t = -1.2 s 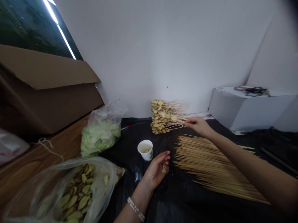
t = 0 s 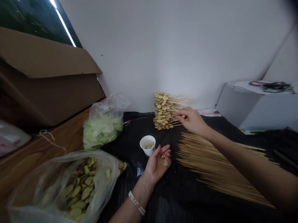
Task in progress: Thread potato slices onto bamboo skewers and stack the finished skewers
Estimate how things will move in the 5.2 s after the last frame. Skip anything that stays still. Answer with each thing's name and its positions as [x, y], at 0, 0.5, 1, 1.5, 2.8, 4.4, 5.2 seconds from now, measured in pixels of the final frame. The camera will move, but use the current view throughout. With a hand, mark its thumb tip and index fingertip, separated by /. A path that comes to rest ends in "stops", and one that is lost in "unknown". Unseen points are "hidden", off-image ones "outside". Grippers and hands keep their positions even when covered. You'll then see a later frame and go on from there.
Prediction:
left hand: [161, 146]/[168, 146] [158, 144]/[169, 145] [169, 150]/[171, 151] [151, 155]/[154, 154] unknown
right hand: [177, 116]/[173, 118] [168, 165]/[167, 165] [172, 156]/[174, 158] [170, 172]/[169, 173] [170, 171]/[170, 172] [186, 145]/[183, 147] [212, 138]/[212, 138]

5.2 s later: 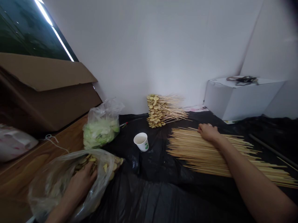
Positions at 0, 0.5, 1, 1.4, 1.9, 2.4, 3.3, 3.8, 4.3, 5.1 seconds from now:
bamboo skewer: [196, 129] [190, 126] [186, 125] [186, 125] [186, 125] [178, 141] [175, 138] [163, 145] [160, 148] [169, 138]
handful of potato slices: [92, 161] [110, 150] [127, 139] [140, 131] [135, 130] [156, 151] [155, 152] [161, 152] [155, 153] [151, 148]
round potato slice: hidden hidden hidden hidden hidden hidden [158, 141] [163, 145] [158, 148] [158, 143]
right hand: [199, 130]/[199, 131] [196, 127]/[196, 129] [192, 126]/[192, 128] [191, 126]/[192, 128] [191, 126]/[191, 128] [184, 141]/[186, 143] [180, 136]/[179, 140] [164, 144]/[163, 147] [162, 149]/[158, 148] [174, 142]/[168, 138]

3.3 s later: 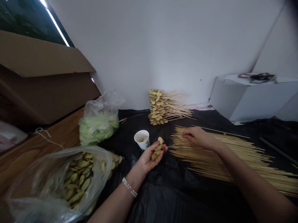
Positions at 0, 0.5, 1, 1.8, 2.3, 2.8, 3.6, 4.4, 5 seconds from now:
bamboo skewer: [179, 138] [166, 144] [163, 148] [173, 138] [172, 143] [173, 143] [173, 145] stops
handful of potato slices: [157, 151] [164, 153] [157, 153] [153, 147] [151, 146] [150, 146] [152, 147] [153, 147] [154, 148]
round potato slice: [160, 140] [166, 144] [161, 148] [161, 142] [159, 141] [159, 141] [160, 143] [162, 145] [163, 146]
left hand: [159, 143]/[162, 143] [167, 147]/[167, 147] [158, 141]/[161, 147] [161, 143]/[159, 143] [159, 142]/[158, 142] [160, 143]/[158, 142] [162, 142]/[161, 147] [164, 143]/[164, 149] [164, 144]/[165, 150]
right hand: [184, 135]/[183, 140] [168, 144]/[166, 146] [166, 149]/[161, 148] [179, 142]/[172, 138] [179, 147]/[171, 143] [180, 147]/[173, 143] [181, 148]/[174, 147] [179, 149]/[176, 151] [178, 149]/[177, 152]

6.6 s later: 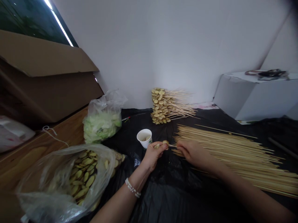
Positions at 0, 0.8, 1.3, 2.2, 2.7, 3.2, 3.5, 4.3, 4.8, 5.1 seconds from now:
bamboo skewer: [176, 146] [174, 146] [173, 146] [175, 139] [169, 151] [172, 145] [173, 144] [185, 142] [184, 144] [185, 144]
handful of potato slices: [157, 146] [157, 147] [158, 146] [163, 153] [165, 158] [163, 158] [163, 157] hidden hidden hidden
round potato slice: [165, 144] [167, 144] [167, 144] [172, 138] [167, 151] [171, 145] [172, 144] [184, 142] stops
left hand: [168, 144]/[167, 149] [169, 144]/[168, 147] [170, 144]/[169, 148] [163, 142]/[170, 142] [167, 146]/[174, 146] [166, 145]/[173, 148] [168, 146]/[172, 149] [163, 141]/[164, 140] stops
right hand: [178, 147]/[181, 154] [177, 148]/[178, 154] [176, 148]/[179, 156] [176, 144]/[176, 148] [172, 153]/[167, 154] [176, 147]/[172, 151] [176, 146]/[170, 148] [190, 143]/[192, 149] [192, 144]/[191, 151] [192, 145]/[194, 153]

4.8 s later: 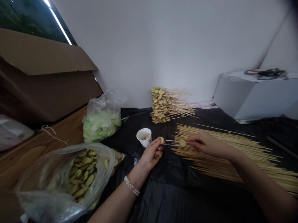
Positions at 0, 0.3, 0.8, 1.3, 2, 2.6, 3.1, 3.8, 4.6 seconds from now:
left hand: [162, 140]/[162, 140] [163, 140]/[163, 141] [163, 140]/[163, 141] [163, 140]/[163, 143] [164, 140]/[164, 145] [164, 140]/[166, 144] [163, 139]/[163, 142] [164, 140]/[164, 144] [163, 140]/[164, 145]
right hand: [191, 143]/[190, 150] [191, 144]/[193, 151] [191, 145]/[192, 151] [188, 146]/[192, 153] [184, 144]/[188, 151] [188, 146]/[192, 153] [192, 144]/[196, 152] [188, 147]/[193, 153] [183, 146]/[187, 153]

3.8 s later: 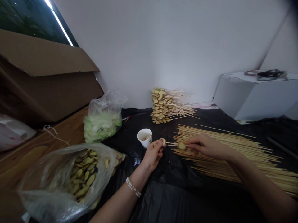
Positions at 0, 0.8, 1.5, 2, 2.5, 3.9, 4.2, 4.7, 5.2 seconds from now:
bamboo skewer: [183, 145] [179, 145] [175, 147] [174, 148] [176, 139] [168, 151] [172, 145] [167, 152] [167, 154]
handful of potato slices: hidden hidden hidden hidden [158, 152] [164, 158] stops
round potato slice: [182, 146] [178, 145] [173, 147] [172, 148] [175, 139] [167, 151] [171, 145] [166, 152] [166, 154]
round potato slice: [162, 142] [162, 142] [165, 145] [165, 145] [169, 134] [161, 148] [165, 141] [160, 150] [160, 154]
left hand: [164, 140]/[164, 144] [163, 140]/[165, 146] [168, 142]/[167, 147] [168, 143]/[167, 148] [159, 138]/[166, 140] [162, 140]/[175, 141] [164, 142]/[174, 142] [166, 144]/[176, 141] [166, 144]/[177, 142]
right hand: [189, 147]/[193, 154] [184, 146]/[187, 153] [179, 148]/[181, 156] [178, 149]/[181, 157] [179, 142]/[182, 149] [170, 158]/[169, 155] [173, 151]/[169, 147] [172, 156]/[168, 155] [173, 156]/[169, 156]

